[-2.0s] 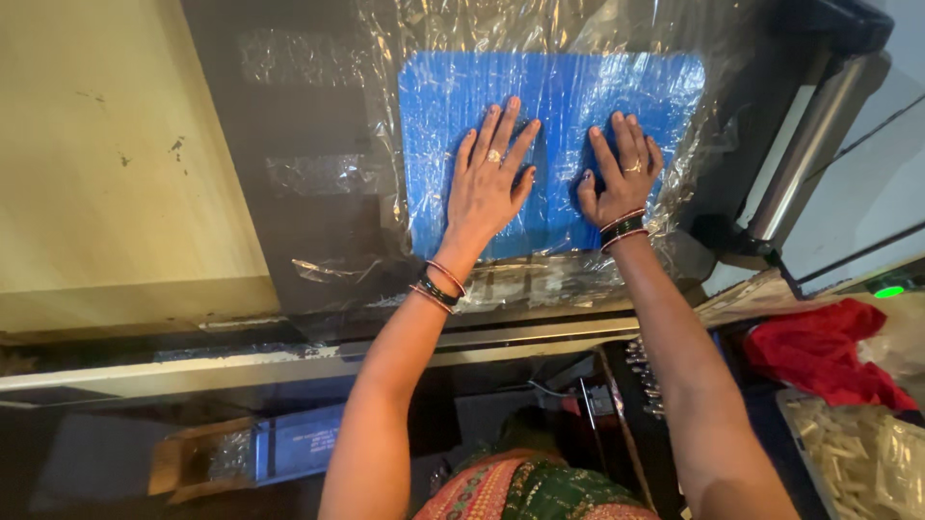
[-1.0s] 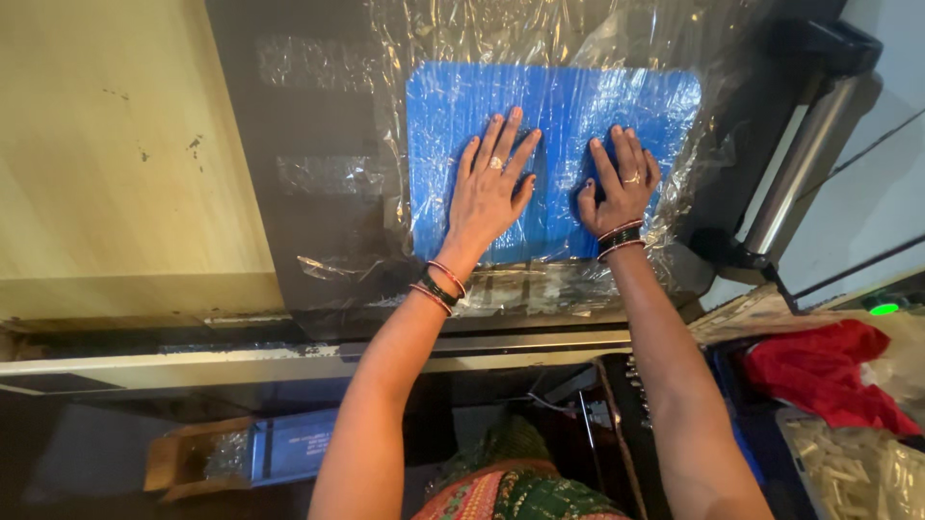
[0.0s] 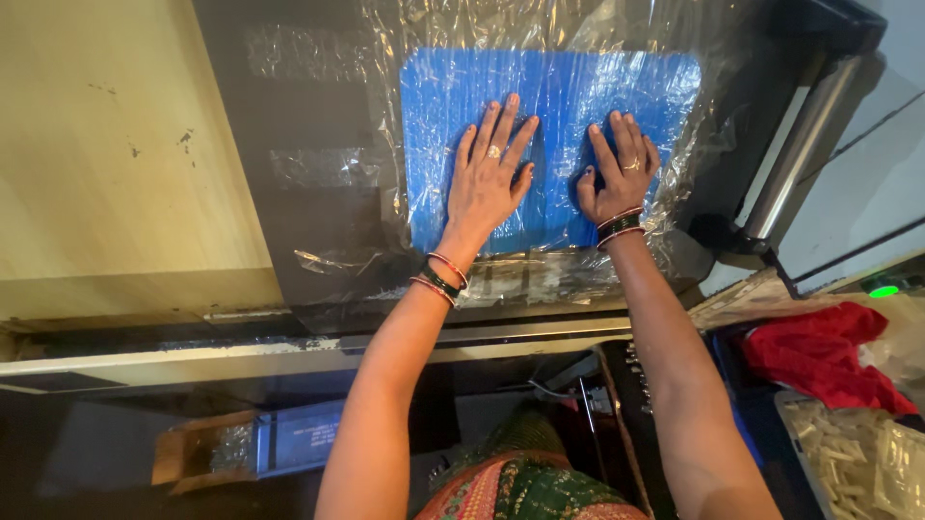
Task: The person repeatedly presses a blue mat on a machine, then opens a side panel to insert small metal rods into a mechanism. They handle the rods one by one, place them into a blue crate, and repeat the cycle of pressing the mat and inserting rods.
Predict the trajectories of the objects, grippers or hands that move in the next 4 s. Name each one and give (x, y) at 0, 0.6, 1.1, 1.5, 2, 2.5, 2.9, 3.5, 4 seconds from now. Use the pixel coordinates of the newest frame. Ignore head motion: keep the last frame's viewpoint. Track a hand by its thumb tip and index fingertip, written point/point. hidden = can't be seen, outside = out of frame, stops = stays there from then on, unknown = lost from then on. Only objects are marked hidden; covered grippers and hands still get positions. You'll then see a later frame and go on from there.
right hand: (592, 170)/(594, 127) (591, 168)/(595, 124) (572, 163)/(603, 114) (583, 162)/(606, 116) (592, 161)/(609, 116) stops

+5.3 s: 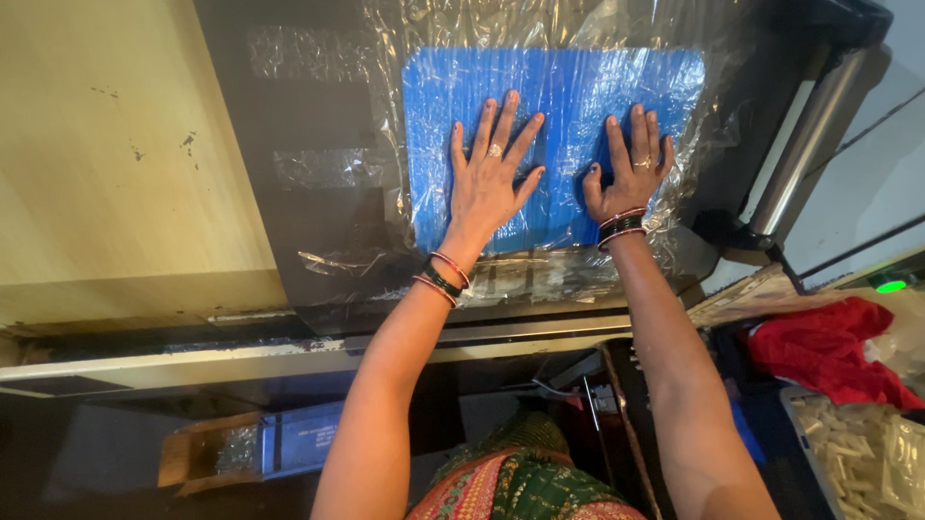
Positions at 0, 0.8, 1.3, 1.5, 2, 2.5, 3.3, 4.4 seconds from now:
sliding machine door with blue panel: (549, 149) (549, 149) (549, 149) (549, 149) (549, 149) (549, 149) (549, 149) (520, 152)
left hand: (543, 169)/(540, 114) (542, 169)/(540, 114) (543, 168)/(540, 112) (543, 168)/(541, 112) (542, 170)/(540, 113) (542, 170)/(539, 114) (543, 175)/(540, 119) (737, 281)/(741, 239)
right hand: (598, 165)/(613, 118) (598, 166)/(611, 119) (599, 164)/(612, 118) (599, 164)/(612, 117) (598, 165)/(613, 119) (596, 167)/(612, 121) (597, 170)/(612, 124) (760, 194)/(752, 162)

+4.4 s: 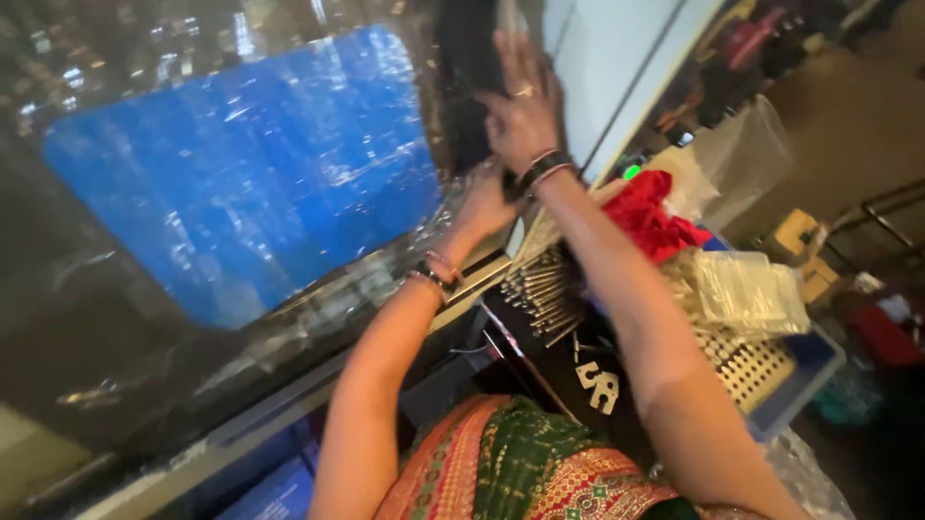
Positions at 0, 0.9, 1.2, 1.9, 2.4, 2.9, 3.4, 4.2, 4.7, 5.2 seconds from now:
sliding machine door with blue panel: (260, 173) (203, 238) outside outside outside stops
small metal rod: hidden hidden hidden (109, 229) (155, 220) (163, 226) (186, 261) (534, 385) (504, 354) (504, 354)
small metal rod: hidden hidden hidden hidden hidden hidden hidden (573, 360) (513, 285) (208, 244)
small metal drive clamp: hidden hidden hidden hidden hidden hidden (146, 272) (553, 390) (555, 362) (555, 362)
small metal drive clamp: hidden hidden hidden hidden hidden hidden hidden hidden (513, 307) (176, 247)
left hand: (524, 199)/(511, 163) (443, 243)/(425, 222) (77, 356)/(173, 314) outside (113, 238)/(118, 233) (144, 235)/(140, 233) (174, 256)/(164, 251) (541, 385)/(540, 384) (519, 324)/(524, 308) (235, 232)/(230, 230)
right hand: (497, 122)/(477, 97) (518, 272)/(501, 233) (593, 234)/(584, 216) (594, 179)/(581, 181) (627, 184)/(601, 186) (620, 183)/(611, 180) (590, 281)/(585, 273) (576, 360)/(571, 351) (532, 300)/(529, 282) (631, 173)/(601, 181)

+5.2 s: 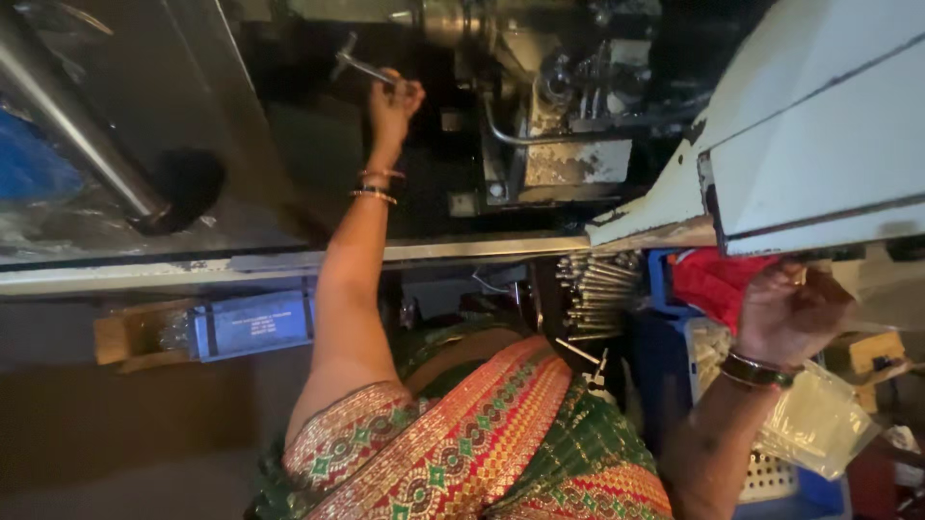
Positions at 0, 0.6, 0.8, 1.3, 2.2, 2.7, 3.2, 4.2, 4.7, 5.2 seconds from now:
sliding machine door with blue panel: (22, 159) (22, 159) (22, 159) (22, 159) (22, 159) (22, 159) (277, 167) (538, 175) stops
small metal rod: (578, 351) (578, 351) (578, 351) (578, 351) (578, 351) (578, 351) (578, 351) (590, 348) (596, 347) (573, 400)
small metal rod: (370, 71) (341, 22) (342, 15) (344, 22) (340, 14) (340, 14) (340, 14) hidden hidden hidden
small metal drive clamp: (344, 56) (295, 11) (292, 9) (291, 16) hidden hidden hidden hidden hidden hidden
left hand: (403, 77)/(398, 72) (365, 17)/(356, 12) (370, 9)/(356, 8) outside (375, 28)/(379, 16) unknown
right hand: (851, 290)/(815, 277) (830, 269)/(809, 271) (832, 270)/(807, 264) (813, 268)/(803, 266) (812, 277)/(799, 268) (772, 265)/(778, 259) (565, 322)/(564, 319) (553, 348)/(555, 348) (615, 355)/(623, 347) (559, 406)/(567, 408)

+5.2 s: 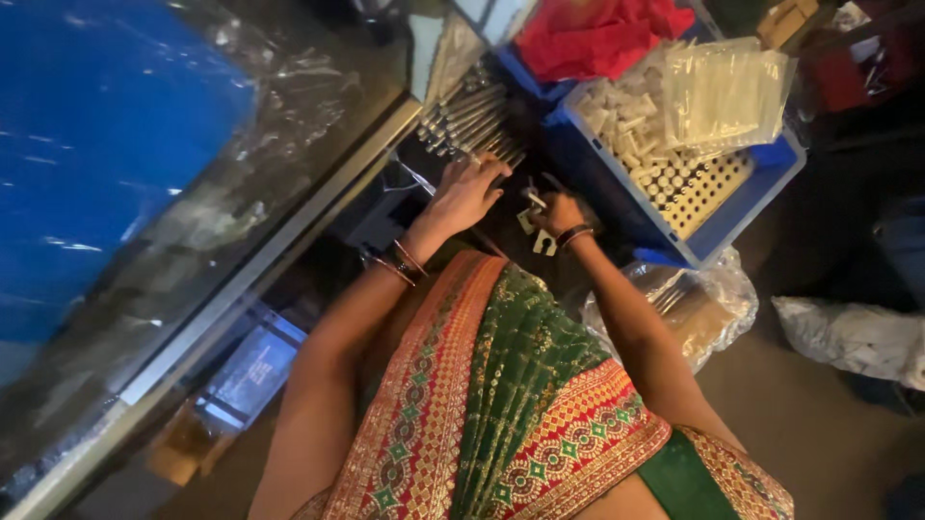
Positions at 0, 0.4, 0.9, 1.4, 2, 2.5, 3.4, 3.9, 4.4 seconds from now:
small metal rod: (536, 199) (533, 196) (537, 167) (535, 158) (526, 162) (585, 148) (538, 190) (564, 141) (528, 165)
flat metal snap gauge: (528, 221) (519, 195) (510, 168) (531, 174) (528, 178) (510, 177) (485, 201) (516, 161) (532, 173)
left hand: (500, 193)/(507, 170) (516, 195)/(513, 176) (493, 165)/(507, 171) (504, 167)/(520, 169) (509, 170)/(521, 175) (496, 146)/(503, 166) (470, 170)/(477, 181) (513, 175)/(522, 182) (512, 170)/(520, 172)
right hand: (530, 214)/(539, 208) (525, 212)/(532, 203) (513, 196)/(521, 169) (515, 198)/(527, 154) (516, 198)/(520, 152) (545, 169)/(552, 162) (542, 207)/(538, 194) (533, 169)/(547, 151) (517, 193)/(525, 146)

